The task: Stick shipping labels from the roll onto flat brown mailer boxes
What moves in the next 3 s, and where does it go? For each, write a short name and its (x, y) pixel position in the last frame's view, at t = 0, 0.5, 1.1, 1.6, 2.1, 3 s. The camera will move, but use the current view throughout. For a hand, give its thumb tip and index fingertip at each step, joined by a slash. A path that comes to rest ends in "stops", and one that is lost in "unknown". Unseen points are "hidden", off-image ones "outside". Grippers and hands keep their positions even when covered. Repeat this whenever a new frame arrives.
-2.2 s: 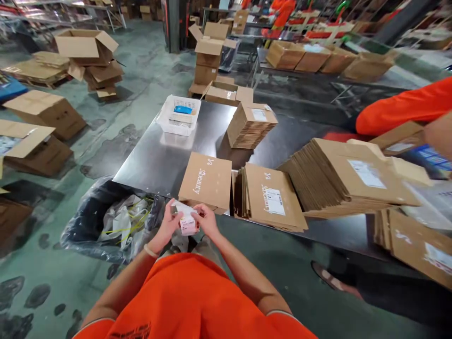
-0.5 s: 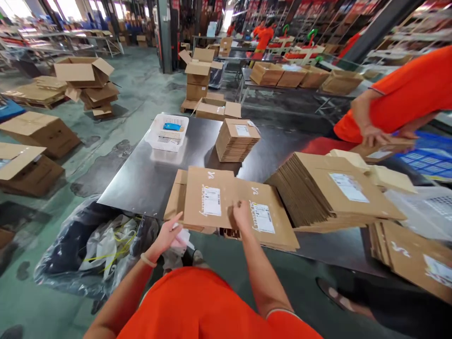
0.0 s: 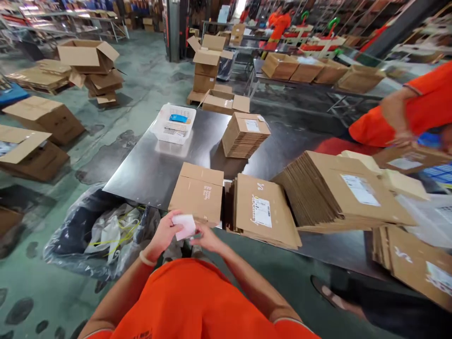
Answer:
flat brown mailer box: (198, 192) (198, 192) (198, 192) (198, 192) (199, 190) (270, 209)
white printed shipping label: hidden (177, 224) (185, 225) (197, 195) (197, 194) (269, 210)
left hand: (183, 224)/(181, 211) (184, 232)/(177, 213) (192, 229)/(189, 224) unknown
right hand: (192, 235)/(194, 230) (179, 220)/(183, 221) (192, 219)/(189, 222) (203, 186)/(208, 177) (217, 195)/(221, 191) (215, 218)/(215, 212)

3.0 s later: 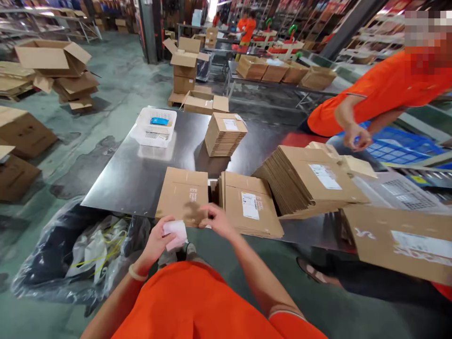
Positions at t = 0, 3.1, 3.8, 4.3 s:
white shipping label strip: (175, 234) (163, 239) (174, 239) (163, 240)
white printed shipping label: hidden hidden (179, 211) (188, 195)
left hand: (176, 235)/(173, 219) (166, 236)/(162, 228) (182, 238)/(180, 233) (165, 232)/(163, 237)
right hand: (202, 220)/(201, 213) (168, 230)/(170, 228) (185, 199)/(185, 201) (174, 201)/(177, 188)

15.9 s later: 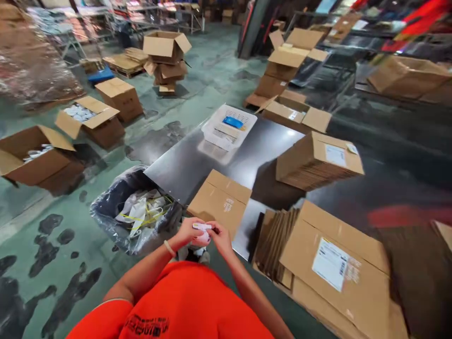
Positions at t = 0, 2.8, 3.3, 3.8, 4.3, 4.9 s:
white shipping label strip: (202, 234) (201, 236) (202, 233) (189, 227) (202, 229) (200, 228)
flat brown mailer box: hidden (219, 204) (219, 204) (220, 204) (297, 216) (341, 268)
white printed shipping label: hidden (200, 228) (214, 209) (216, 208) (291, 221) (335, 266)
left hand: (205, 235)/(205, 227) (205, 234)/(203, 225) (206, 239)/(201, 238) (191, 215)/(192, 208) (205, 225)/(205, 220) (199, 209)/(196, 208)
right hand: (206, 229)/(205, 226) (205, 228)/(204, 229) (226, 198)/(227, 198) (232, 211)/(240, 207) (337, 248)/(347, 242) (203, 236)/(205, 239)

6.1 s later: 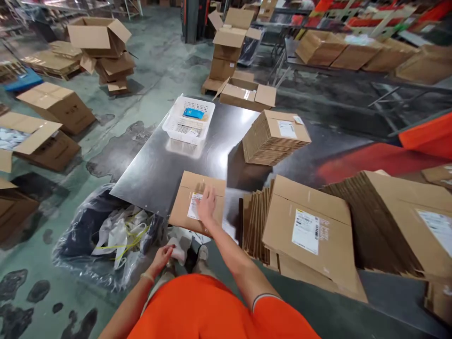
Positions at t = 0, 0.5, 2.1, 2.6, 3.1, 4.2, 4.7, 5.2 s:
white shipping label strip: (177, 250) (172, 241) (199, 243) (189, 243) (180, 244) (187, 246) (178, 243) (183, 248)
flat brown mailer box: (198, 202) (197, 204) (316, 232) (316, 232) (316, 232) hidden hidden hidden
flat brown mailer box: hidden hidden (202, 201) (202, 201) (201, 203) (292, 221) (305, 234) (305, 234)
white printed shipping label: (196, 206) (195, 205) (310, 229) (310, 229) (310, 229) hidden hidden hidden
white printed shipping label: hidden hidden (197, 236) (200, 208) (201, 207) (292, 226) (299, 234) (299, 234)
left hand: (181, 248)/(177, 252) (176, 226)/(174, 214) (204, 243)/(199, 235) unknown
right hand: (194, 200)/(201, 188) (219, 211)/(220, 207) (202, 236)/(203, 239) (204, 195)/(204, 192) (219, 203)/(221, 201) (348, 242)/(353, 246) (181, 262)/(184, 260) (185, 242)/(182, 237)

